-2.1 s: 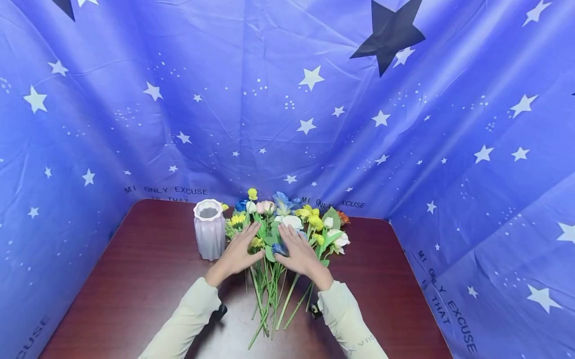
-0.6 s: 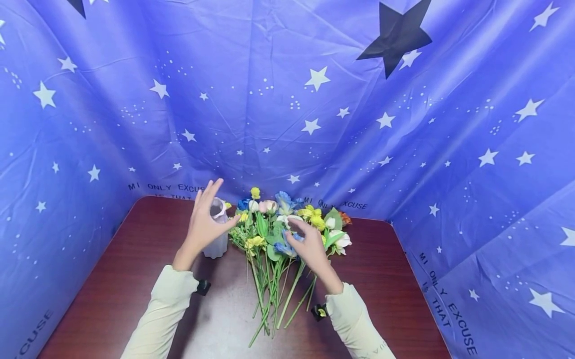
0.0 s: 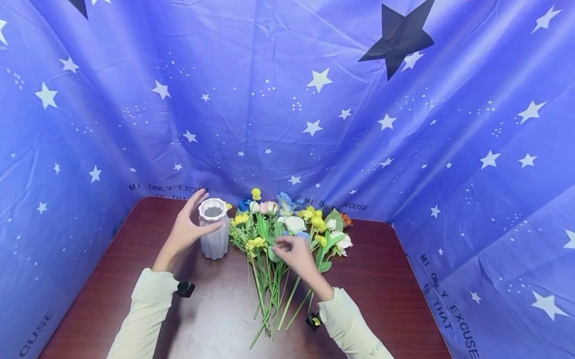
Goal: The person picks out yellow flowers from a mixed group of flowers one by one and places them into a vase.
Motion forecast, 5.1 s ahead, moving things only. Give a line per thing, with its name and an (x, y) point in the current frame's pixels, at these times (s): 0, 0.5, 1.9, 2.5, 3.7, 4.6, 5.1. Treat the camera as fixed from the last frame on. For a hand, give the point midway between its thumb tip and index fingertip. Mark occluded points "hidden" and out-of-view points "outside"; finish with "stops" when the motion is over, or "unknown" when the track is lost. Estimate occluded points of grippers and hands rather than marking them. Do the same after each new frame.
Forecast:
left hand: (218, 207) (215, 221) (211, 228) stops
right hand: (280, 246) (273, 263) (272, 286) (267, 283) (265, 272) (263, 290) (266, 296)

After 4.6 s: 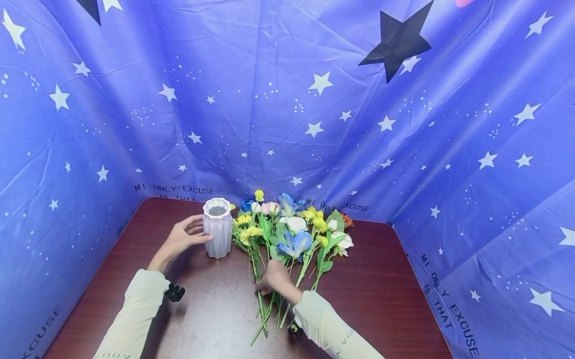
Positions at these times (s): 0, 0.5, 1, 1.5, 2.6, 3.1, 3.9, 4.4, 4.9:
yellow carnation: (259, 257) (259, 258) (260, 253) (255, 248) (263, 230) (267, 218) (264, 187) (259, 174) (256, 163)
right hand: (266, 288) (269, 294) (268, 291) (269, 278) (273, 260) (275, 246) (267, 219) (264, 206) (257, 196)

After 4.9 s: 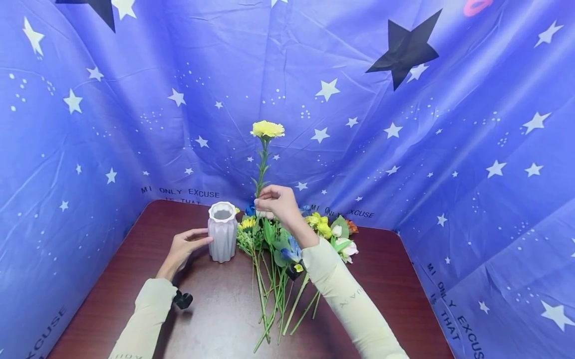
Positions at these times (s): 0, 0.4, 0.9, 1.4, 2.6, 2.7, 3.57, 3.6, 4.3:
yellow carnation: (262, 168) (253, 163) (238, 164) (229, 170) (208, 186) (208, 186) (206, 186) (206, 185) (208, 190)
right hand: (262, 200) (251, 194) (238, 194) (231, 200) (222, 213) (221, 212) (223, 213) stops

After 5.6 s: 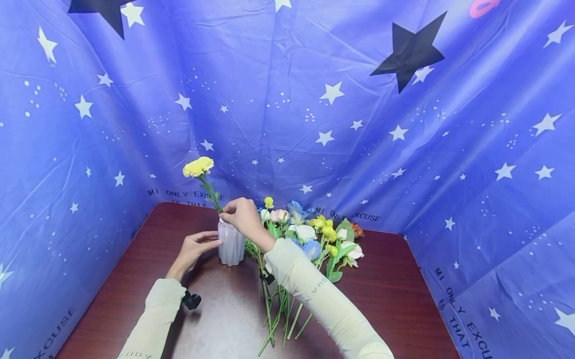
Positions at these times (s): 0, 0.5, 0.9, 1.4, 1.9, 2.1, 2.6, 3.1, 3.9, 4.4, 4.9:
yellow carnation: (212, 193) (216, 196) (218, 193) (219, 195) (220, 196) (220, 198) (221, 199) (224, 200) (233, 210) stops
right hand: (227, 215) (231, 220) (230, 214) (230, 216) (233, 216) (232, 218) (231, 219) (234, 217) (251, 210) (266, 215) (274, 235)

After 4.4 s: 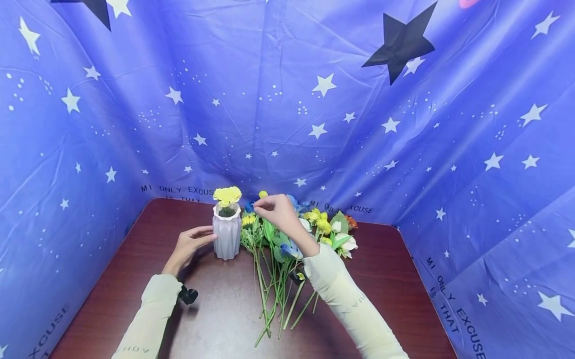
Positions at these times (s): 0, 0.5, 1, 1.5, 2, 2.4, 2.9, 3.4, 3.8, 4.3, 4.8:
yellow two-bloom poppy stem: (256, 255) (256, 255) (256, 255) (256, 255) (256, 255) (256, 255) (256, 254) (256, 251) (259, 248) (260, 245) (260, 240)
right hand: (260, 209) (269, 229) (266, 252) (266, 266) (268, 269) (265, 273) (264, 275) (265, 270) (265, 269) (264, 266) (266, 263)

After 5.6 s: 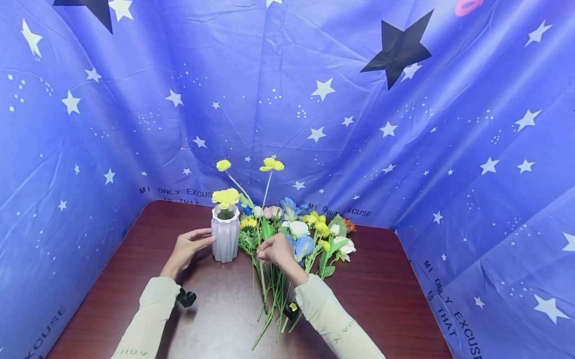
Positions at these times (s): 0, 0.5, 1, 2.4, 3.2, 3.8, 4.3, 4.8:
yellow two-bloom poppy stem: (260, 228) (263, 217) (275, 195) (283, 157) (289, 150) (288, 153) (276, 160) (268, 170)
right hand: (265, 255) (270, 245) (278, 224) (277, 189) (273, 177) (268, 178) (259, 185) (253, 193)

